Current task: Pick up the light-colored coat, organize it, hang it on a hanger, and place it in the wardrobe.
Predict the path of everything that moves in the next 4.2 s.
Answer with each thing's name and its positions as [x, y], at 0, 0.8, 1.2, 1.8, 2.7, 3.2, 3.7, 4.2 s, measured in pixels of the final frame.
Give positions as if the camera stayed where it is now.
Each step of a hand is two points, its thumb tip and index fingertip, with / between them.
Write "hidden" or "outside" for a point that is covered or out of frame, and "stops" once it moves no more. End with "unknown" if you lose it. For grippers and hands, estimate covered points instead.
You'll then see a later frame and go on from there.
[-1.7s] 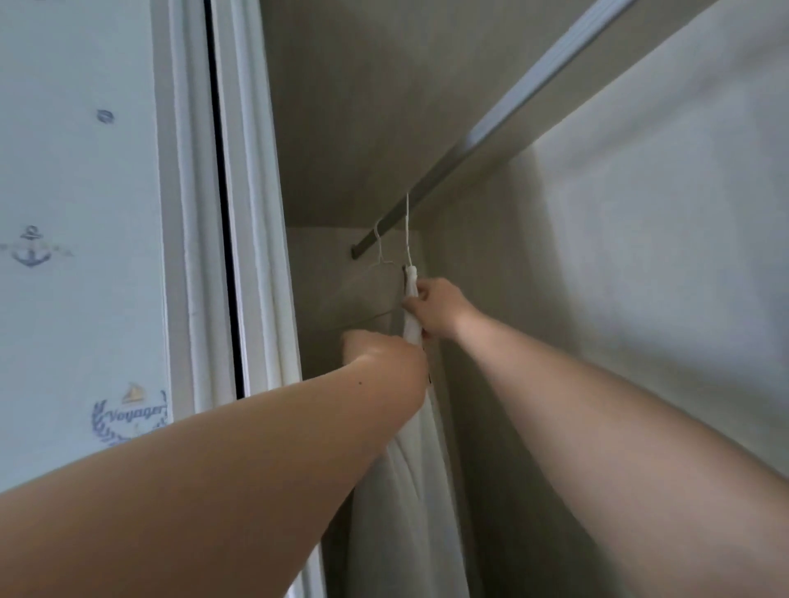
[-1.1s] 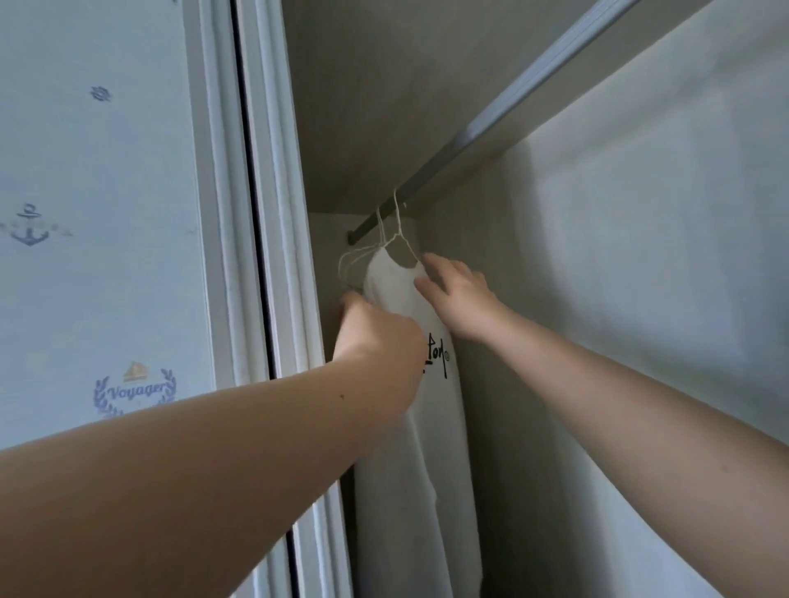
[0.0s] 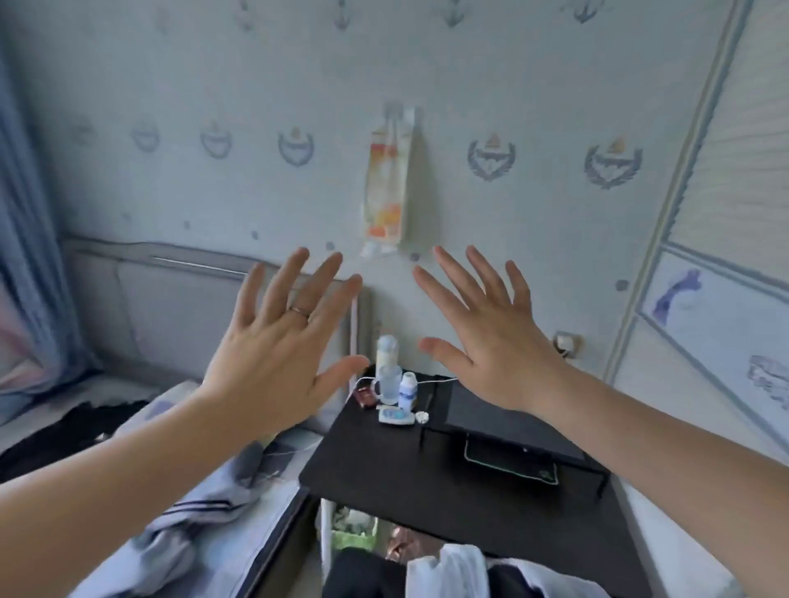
left hand: [363, 356]/[346, 285] outside outside outside outside outside outside outside
right hand: [423, 337]/[418, 269] outside outside outside outside outside outside outside

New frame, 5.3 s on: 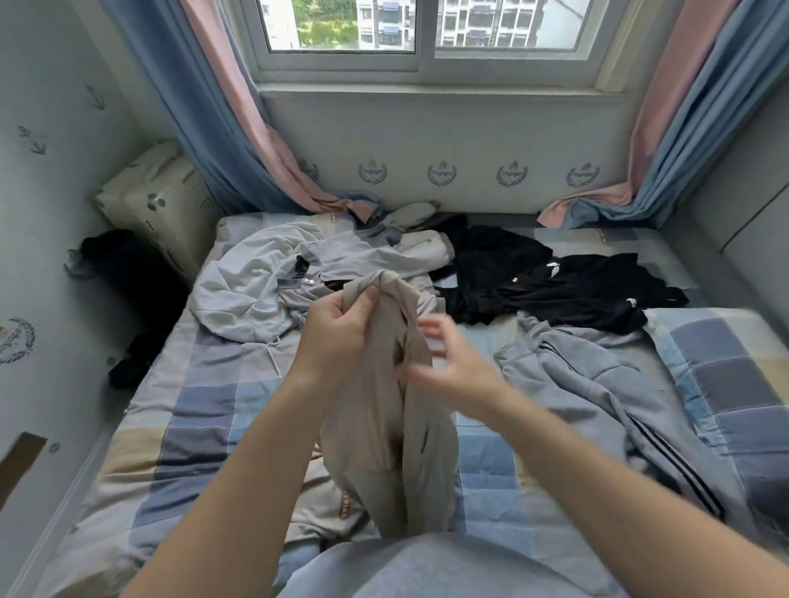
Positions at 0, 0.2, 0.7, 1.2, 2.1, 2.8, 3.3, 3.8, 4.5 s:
light beige zip-up coat: [388, 407] [374, 399] [430, 414] [419, 426] [430, 411] [430, 411] [440, 408] [424, 392] [473, 425]
left hand: [376, 284]/[373, 317] [368, 264]/[368, 295] [436, 369]/[418, 360] [379, 352]/[393, 353] [371, 310]/[385, 314] [452, 381]/[437, 368] [403, 374]/[420, 380] [413, 289]/[441, 304] [478, 413]/[468, 391]
right hand: [395, 371]/[407, 330] [432, 404]/[420, 413] [464, 298]/[451, 308] [437, 382]/[441, 366] [485, 335]/[489, 352] [506, 344]/[489, 354] [483, 330]/[478, 319] [422, 416]/[421, 420] [507, 279]/[489, 292]

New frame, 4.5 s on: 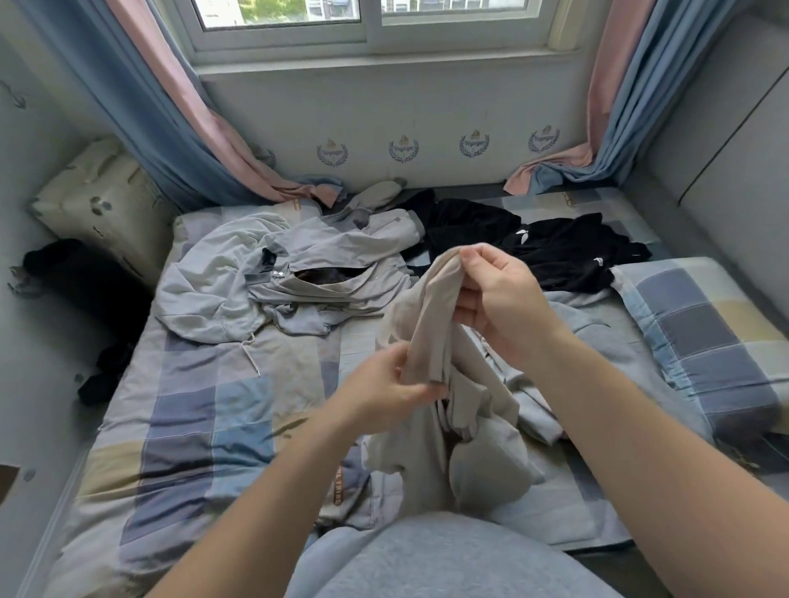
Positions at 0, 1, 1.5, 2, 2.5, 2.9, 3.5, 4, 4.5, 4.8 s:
light beige zip-up coat: [444, 401] [401, 387] [386, 410] [436, 372] [441, 372] [395, 394] [414, 377] [443, 365] [419, 403] [412, 396]
left hand: [446, 388]/[437, 368] [337, 314]/[361, 322] [324, 284]/[352, 287] [431, 405]/[409, 386] [399, 371]/[397, 385] [370, 313]/[381, 325] [361, 294]/[370, 298] [419, 372]/[423, 378] [394, 321]/[409, 339] [376, 307]/[401, 310]
right hand: [462, 251]/[445, 267] [497, 296]/[502, 260] [423, 388]/[416, 394] [455, 269]/[440, 280] [474, 261]/[463, 254] [407, 440]/[401, 339] [459, 313]/[456, 334] [497, 260]/[480, 264] [421, 393]/[453, 328] [435, 403]/[425, 412]

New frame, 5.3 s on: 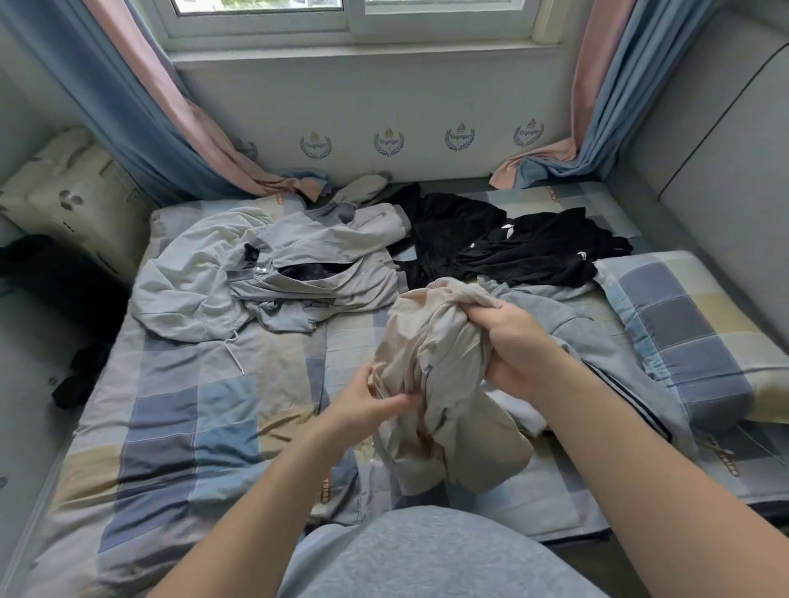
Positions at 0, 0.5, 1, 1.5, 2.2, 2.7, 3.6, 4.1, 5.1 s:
light beige zip-up coat: [444, 382] [441, 375] [376, 412] [404, 433] outside hidden hidden hidden hidden
left hand: [421, 403]/[403, 371] [352, 354]/[371, 353] [366, 332]/[377, 344] [343, 375]/[357, 377] [434, 558]/[430, 578] outside unknown
right hand: [459, 304]/[434, 299] [504, 288]/[487, 290] [422, 372]/[437, 417] [491, 397]/[494, 395] outside unknown

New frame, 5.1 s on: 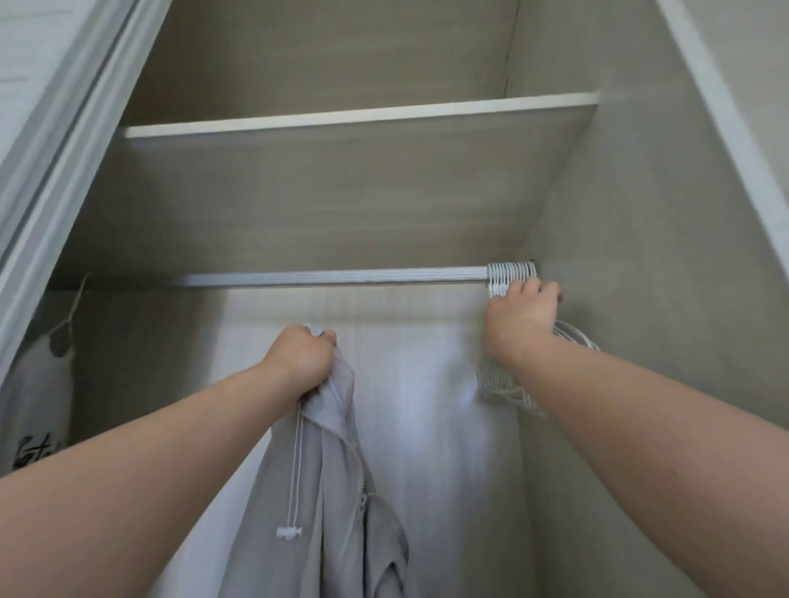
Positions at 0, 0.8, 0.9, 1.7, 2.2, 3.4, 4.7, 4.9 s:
light beige zip-up coat: [320, 499] [290, 570] [267, 594] outside hidden hidden hidden hidden
white wire hanger: [496, 327] [471, 339] [477, 359] outside hidden hidden hidden hidden
left hand: [329, 329]/[324, 352] [301, 335]/[296, 359] [286, 338]/[279, 370] [402, 352]/[382, 395] unknown
right hand: [506, 318]/[507, 298] [486, 352]/[474, 347] [474, 373]/[478, 375] outside unknown

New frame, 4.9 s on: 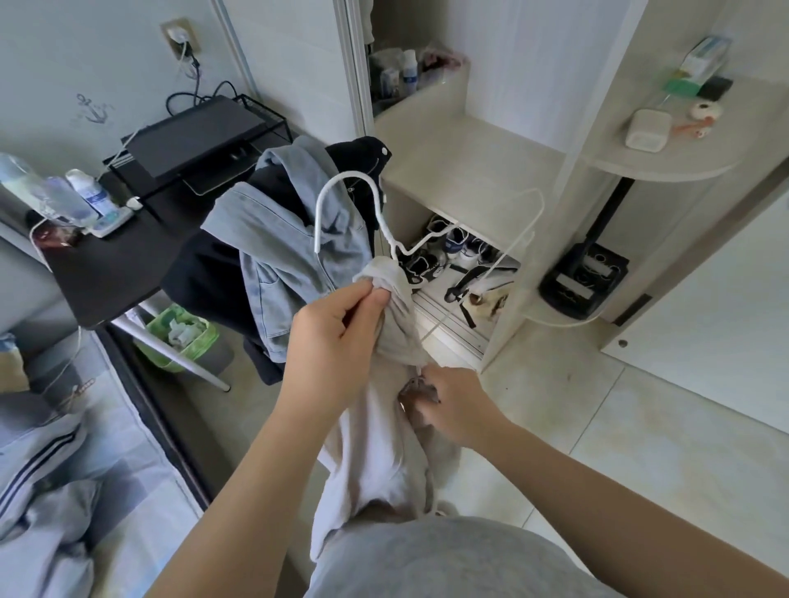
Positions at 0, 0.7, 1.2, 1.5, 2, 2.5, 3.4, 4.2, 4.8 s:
light beige zip-up coat: [376, 425] [376, 409] [390, 404] [388, 410] [424, 414] [428, 414] [393, 398] [409, 420] [388, 389]
white wire hanger: [407, 265] [363, 326] [394, 342] [402, 330] [419, 327] [458, 337] [460, 320] [428, 332] [346, 300]
left hand: [378, 290]/[363, 333] [324, 331]/[337, 351] [370, 357]/[372, 381] [361, 342]/[374, 342] [372, 331]/[382, 337] [312, 310]/[319, 318] [313, 379]/[303, 379] [339, 352]/[328, 357] [284, 324]/[265, 357]
right hand: [412, 396]/[417, 394] [491, 366]/[482, 357] [479, 307]/[462, 303] [442, 326]/[437, 327] [435, 345]/[427, 348] [453, 332]/[470, 352] [457, 304]/[470, 329] [425, 320]/[435, 348] [508, 345]/[518, 356]

